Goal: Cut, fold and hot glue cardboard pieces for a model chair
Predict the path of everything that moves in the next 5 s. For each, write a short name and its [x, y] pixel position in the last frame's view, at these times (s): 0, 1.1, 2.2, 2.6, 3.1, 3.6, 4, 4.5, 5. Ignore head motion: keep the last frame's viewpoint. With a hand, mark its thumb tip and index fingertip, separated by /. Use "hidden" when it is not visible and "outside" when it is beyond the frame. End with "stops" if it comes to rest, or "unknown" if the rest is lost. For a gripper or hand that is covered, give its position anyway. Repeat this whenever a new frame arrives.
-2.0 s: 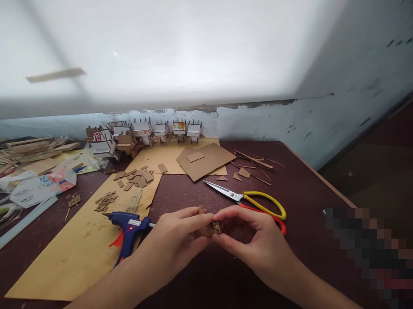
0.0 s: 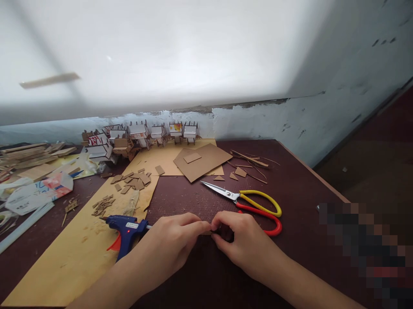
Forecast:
left hand: [194, 233]/[216, 232] [193, 230]/[200, 229] [192, 228]/[190, 239] [192, 228]/[189, 240] [192, 228]/[190, 240] [191, 229]/[191, 240] [192, 228]/[191, 240] [201, 222]/[193, 235] [195, 225]/[195, 232]
right hand: [219, 236]/[214, 236] [219, 235]/[213, 235] [219, 236]/[216, 238] [216, 233]/[214, 238] [214, 231]/[206, 236] [217, 232]/[209, 236] [213, 232]/[204, 231] stops

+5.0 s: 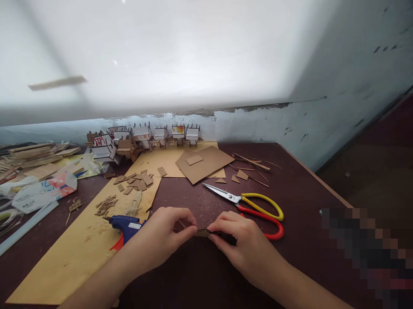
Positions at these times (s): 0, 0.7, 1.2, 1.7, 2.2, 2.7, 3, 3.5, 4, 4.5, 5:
small brown cardboard cutout: [202, 233] [201, 233] [202, 232] [212, 224] [218, 222] [217, 218] [216, 217] [213, 222] [210, 222] [209, 219] [209, 219]
left hand: [197, 227]/[197, 234] [189, 237]/[199, 236] [196, 234]/[202, 237] [197, 229]/[211, 226] [198, 236]/[218, 224] [204, 233]/[214, 222] [197, 223]/[207, 216] [205, 223]/[213, 207] [208, 222]/[212, 207] [205, 218]/[208, 204] [205, 220]/[208, 205]
right hand: [214, 234]/[205, 235] [214, 234]/[205, 236] [214, 234]/[205, 235] [222, 227]/[214, 218] [219, 218]/[223, 238] [219, 215]/[222, 234] [218, 216]/[226, 236] [215, 224]/[220, 245] [216, 223]/[213, 226] [218, 223]/[211, 211] [218, 224]/[212, 213]

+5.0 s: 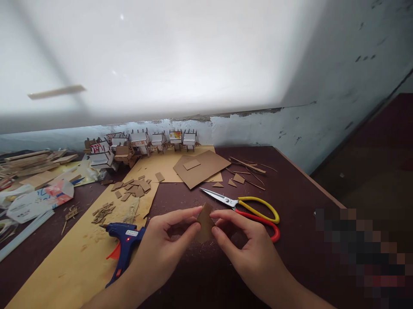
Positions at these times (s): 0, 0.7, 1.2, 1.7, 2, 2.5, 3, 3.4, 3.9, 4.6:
small brown cardboard cutout: [205, 223] [204, 224] [207, 236] [186, 207] [183, 205] [172, 190] [182, 181] [178, 182] stops
red and yellow handled scissors: [235, 203] [235, 203] [235, 203] [234, 203] [232, 202] [228, 200] [219, 220] [211, 228] stops
left hand: [201, 225]/[204, 209] [202, 223]/[204, 210] [210, 247]/[212, 216] [190, 207]/[181, 192] [187, 205]/[176, 193] [178, 194]/[167, 176] [188, 181]/[179, 169] [183, 183]/[174, 175] [186, 183]/[176, 176] [186, 184]/[177, 176]
right hand: [214, 228]/[208, 217] [213, 230]/[207, 219] [214, 242]/[216, 251] [249, 214]/[246, 209] [245, 213]/[240, 205] [218, 212]/[229, 221] [209, 236]/[219, 250] [199, 243]/[214, 256] [199, 235]/[217, 261] [198, 237]/[219, 262]

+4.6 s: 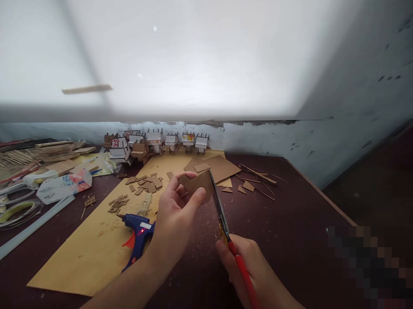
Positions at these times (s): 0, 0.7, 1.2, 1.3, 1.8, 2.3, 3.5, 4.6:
small brown cardboard cutout: [200, 185] [200, 185] [227, 215] [227, 216] [225, 218] [224, 231] stops
red and yellow handled scissors: [226, 232] [235, 218] [245, 205] [244, 209] [253, 210] stops
left hand: [208, 186]/[197, 178] [207, 187]/[197, 178] [234, 219]/[224, 208] [236, 222]/[227, 211] [234, 226]/[227, 218] [220, 233]/[225, 232] [223, 231]/[227, 233] [223, 231]/[228, 232]
right hand: [212, 237]/[231, 264] [222, 224]/[239, 245] [257, 217]/[253, 210] [254, 219]/[251, 211] [237, 222]/[232, 222] [234, 233]/[227, 233] [234, 235]/[222, 232] [233, 234]/[224, 235]

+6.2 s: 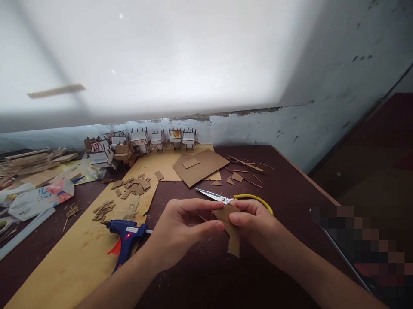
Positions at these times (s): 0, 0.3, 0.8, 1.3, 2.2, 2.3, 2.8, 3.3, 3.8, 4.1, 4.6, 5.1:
small brown cardboard cutout: [229, 225] [231, 226] [228, 220] [223, 215] [224, 219] [224, 218] [227, 223] [227, 223] [239, 243] [226, 225] [210, 223] [211, 223]
left hand: [225, 225]/[225, 205] [222, 221]/[222, 209] [210, 200]/[215, 203] [219, 210]/[215, 210] [219, 212]/[217, 202] [222, 217]/[219, 201] [221, 219]/[216, 210] [227, 232]/[222, 208] [226, 239]/[236, 235] [223, 226]/[229, 222] [205, 225]/[217, 227] [208, 223]/[217, 226]
right hand: [227, 214]/[223, 220] [229, 215]/[223, 221] [226, 211]/[222, 218] [222, 215]/[223, 225] [222, 208]/[222, 222] [223, 209]/[222, 222] [226, 213]/[224, 227] [225, 214]/[223, 228] [229, 229]/[227, 237] [219, 213]/[214, 210] [221, 226]/[215, 229] [221, 228]/[217, 229]

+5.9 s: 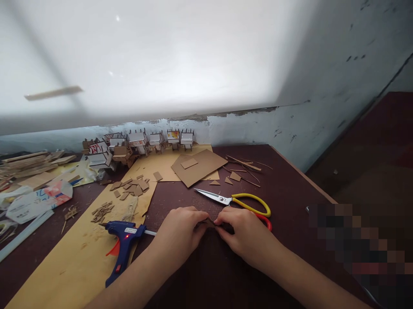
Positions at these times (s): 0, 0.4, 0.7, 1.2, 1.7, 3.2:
left hand: [204, 223]/[212, 224] [202, 224]/[211, 221] [203, 222]/[211, 225] [204, 223]/[211, 225] [199, 221]/[206, 220] [196, 222]/[205, 216]

